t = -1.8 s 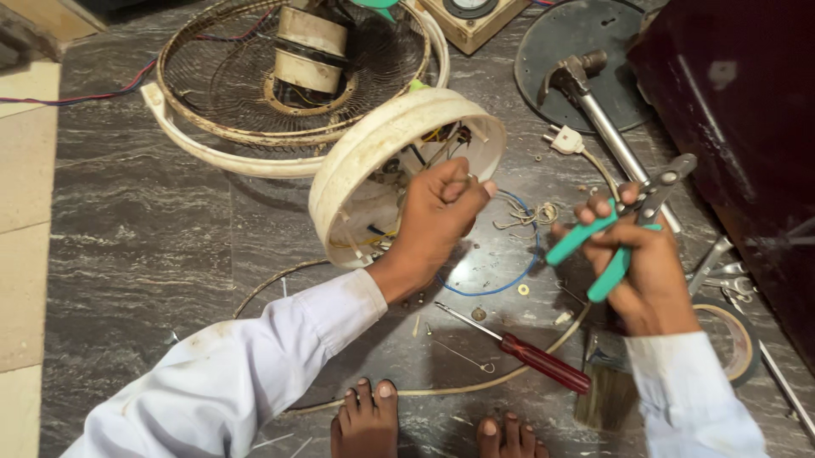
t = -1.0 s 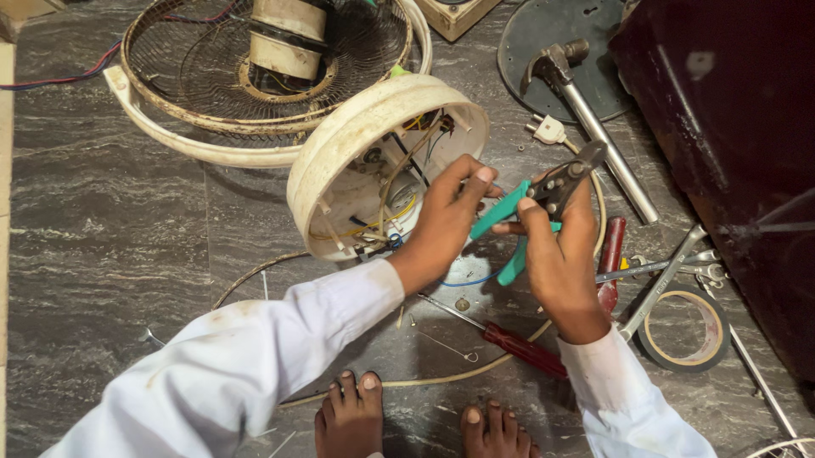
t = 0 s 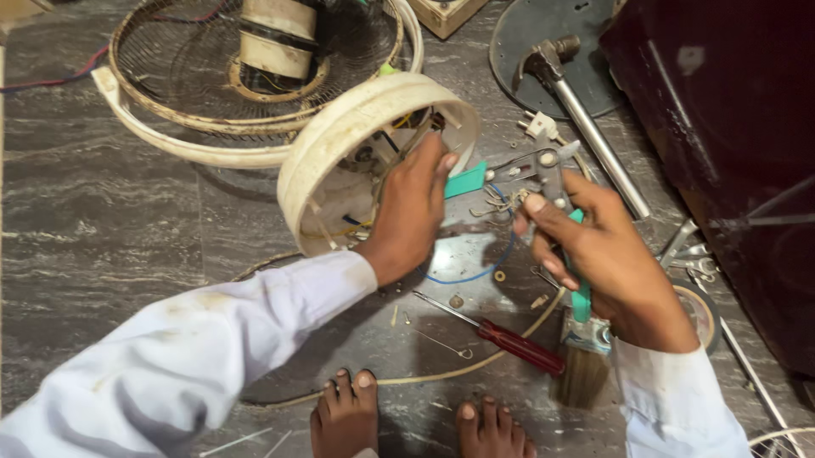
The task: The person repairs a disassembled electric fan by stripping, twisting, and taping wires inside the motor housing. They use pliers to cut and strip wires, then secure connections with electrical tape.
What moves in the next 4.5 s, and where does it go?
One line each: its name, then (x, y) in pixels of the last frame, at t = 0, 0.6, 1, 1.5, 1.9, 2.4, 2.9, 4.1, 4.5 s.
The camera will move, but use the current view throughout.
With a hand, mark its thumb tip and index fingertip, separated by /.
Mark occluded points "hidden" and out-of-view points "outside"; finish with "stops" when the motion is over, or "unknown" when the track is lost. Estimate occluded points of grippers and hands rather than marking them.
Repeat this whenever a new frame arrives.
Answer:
green-handled wire stripper pliers: (541, 193) (529, 211) (494, 234) (485, 230) (483, 228) (484, 220) (496, 238) (578, 236) (546, 240)
thin fan lead wires: hidden hidden (484, 190) (479, 187) (475, 185) (473, 182) (479, 192) (475, 181) (472, 202)
left hand: (449, 152)/(437, 162) (446, 168)/(446, 174) (473, 184)/(475, 181) (471, 182)/(469, 180) (469, 185)/(466, 185) (467, 183)/(459, 180) (481, 214)/(456, 210) (463, 185)/(470, 184) (461, 204)/(462, 196)
right hand: (526, 199)/(520, 203) (497, 232)/(509, 174) (479, 248)/(475, 215) (477, 247)/(464, 202) (479, 251)/(463, 213) (480, 242)/(478, 229) (476, 261)/(471, 241) (503, 230)/(524, 205) (481, 205)/(481, 199)

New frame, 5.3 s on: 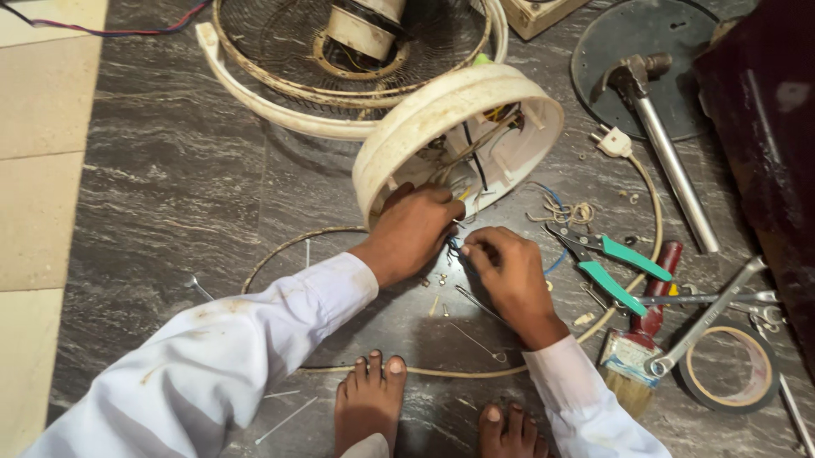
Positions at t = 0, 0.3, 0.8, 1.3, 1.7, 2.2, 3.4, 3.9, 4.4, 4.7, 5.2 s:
thin fan lead wires: (458, 234) (468, 225) (477, 213) (481, 217) (477, 214) (473, 220) (468, 225) (467, 229) (472, 227) stops
left hand: (447, 231)/(455, 219) (458, 202)/(464, 186) (462, 215)/(468, 206) (468, 221)/(471, 216) (469, 221)/(470, 213) (467, 229)/(466, 215) (462, 225)/(465, 213) (457, 231)/(458, 219) (466, 230)/(467, 220) stops
right hand: (468, 248)/(470, 242) (490, 221)/(484, 221) (495, 214)/(485, 213) (496, 216)/(496, 209) (486, 215)/(486, 207) (481, 214)/(485, 209) (473, 232)/(480, 219) (472, 234)/(471, 232) (482, 238)/(484, 231) (495, 233)/(486, 236) (492, 234)/(495, 224)

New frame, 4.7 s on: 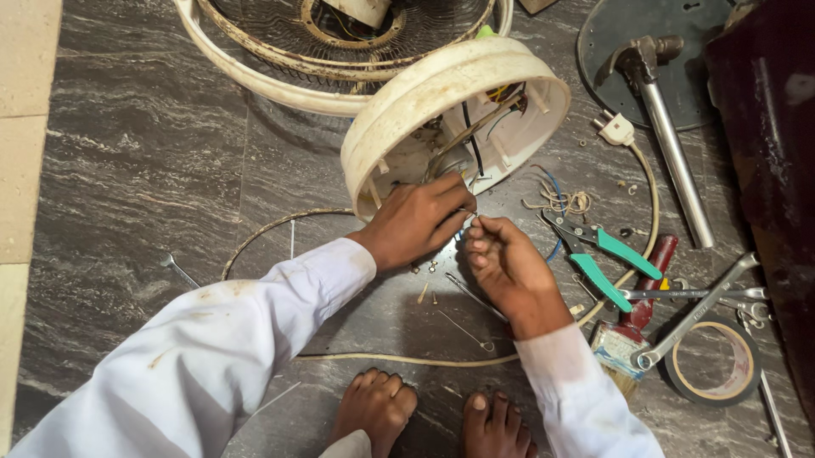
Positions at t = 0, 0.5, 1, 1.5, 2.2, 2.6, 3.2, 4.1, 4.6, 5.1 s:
right hand: (487, 218)/(477, 222) (484, 221)/(488, 211) (483, 222)/(480, 222) (477, 224)/(482, 215) (484, 229)/(489, 214) (479, 228)/(482, 219) (492, 237)/(503, 219) (488, 235)/(490, 226) (482, 222)/(486, 226) (476, 222)/(482, 218)

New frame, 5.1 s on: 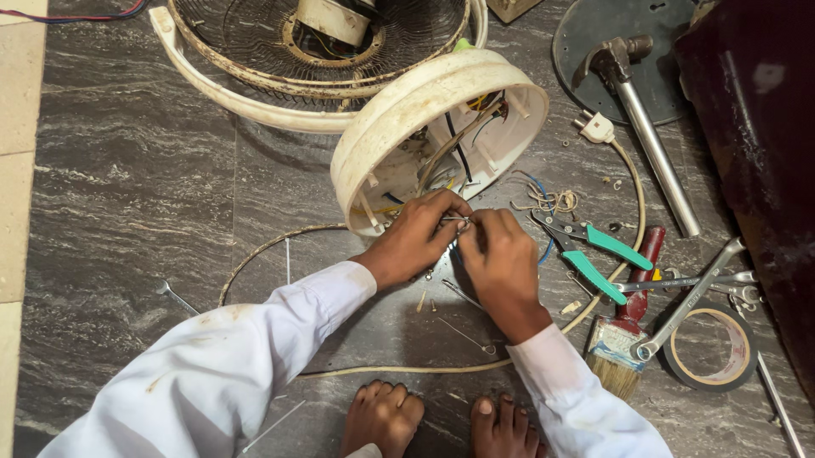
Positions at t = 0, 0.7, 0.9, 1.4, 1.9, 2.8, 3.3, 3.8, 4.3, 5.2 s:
black electrical tape roll: (711, 346) (711, 346) (711, 346) (711, 346) (711, 346) (711, 346) (696, 336) (715, 322) (510, 199) (505, 203)
thin fan lead wires: (462, 220) (460, 219) (457, 218) (477, 221) (461, 226) (466, 227) (463, 226) (478, 236) (463, 219) hidden
left hand: (458, 223)/(462, 213) (457, 220)/(458, 210) (457, 221)/(458, 211) (461, 229)/(458, 217) (461, 226)/(460, 218) (474, 225)/(476, 215) (478, 221)/(471, 216) (481, 220)/(473, 216) (472, 220)/(475, 199) (498, 204)/(496, 217)
right hand: (469, 226)/(474, 222) (467, 225)/(469, 219) (476, 227)/(473, 218) (470, 234)/(468, 223) (466, 230)/(470, 220) (518, 229)/(520, 213) (684, 314)/(723, 331) (689, 306)/(718, 333) (513, 219)/(516, 207) (513, 217)/(507, 205)

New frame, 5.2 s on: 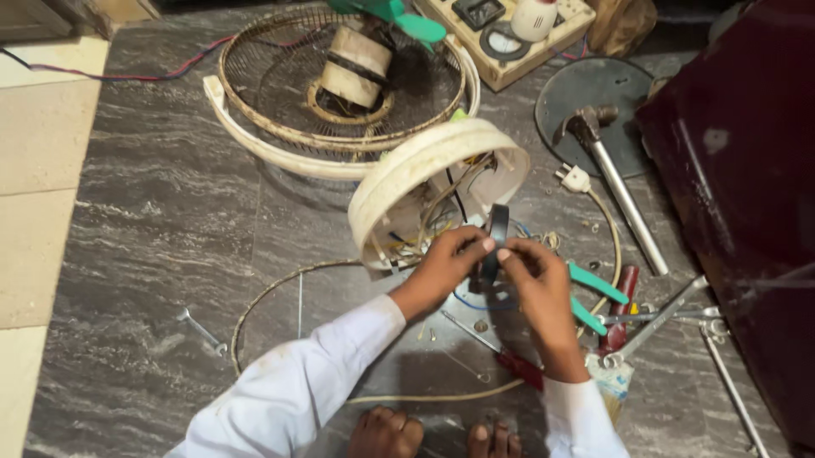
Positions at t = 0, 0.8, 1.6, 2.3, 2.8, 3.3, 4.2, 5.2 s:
black electrical tape roll: (494, 242) (509, 239) (492, 241) (488, 234) (492, 234) (497, 232) (498, 233) (511, 233)
left hand: (490, 243)/(489, 255) (502, 250)/(500, 253) (501, 254)/(498, 255) (506, 264)/(509, 251) (509, 265)/(510, 251) (514, 267)/(514, 252) (516, 265)/(516, 250) (528, 269)/(531, 252)
right hand: (503, 255)/(499, 244) (515, 251)/(510, 241) (510, 265)/(514, 244) (489, 264)/(520, 238) (495, 261)/(520, 253) (498, 263)/(526, 257) (503, 262)/(530, 249) (518, 259)/(549, 250)

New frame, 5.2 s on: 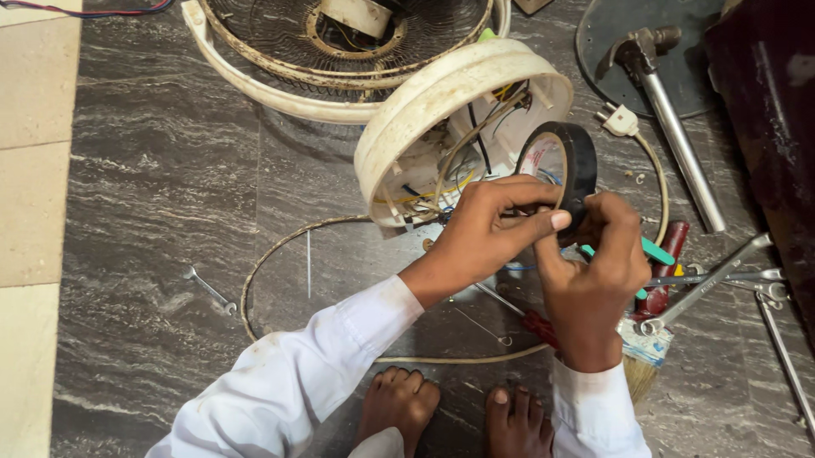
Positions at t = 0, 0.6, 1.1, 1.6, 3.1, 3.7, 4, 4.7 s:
black electrical tape roll: (555, 176) (558, 183) (567, 188) (566, 187) (553, 191) (577, 190) (560, 187) (560, 189)
left hand: (563, 222)/(566, 203) (567, 221)/(571, 205) (570, 230)/(575, 211) (567, 230)/(571, 208) (554, 235)/(556, 217) (573, 234)/(577, 212) (566, 230)/(571, 211) (561, 227)/(563, 207)
right hand: (550, 211)/(589, 200) (549, 213)/(597, 203) (558, 221)/(610, 216) (552, 218)/(608, 212) (537, 233)/(576, 236) (554, 223)/(594, 244) (552, 222)/(597, 215) (549, 220)/(592, 215)

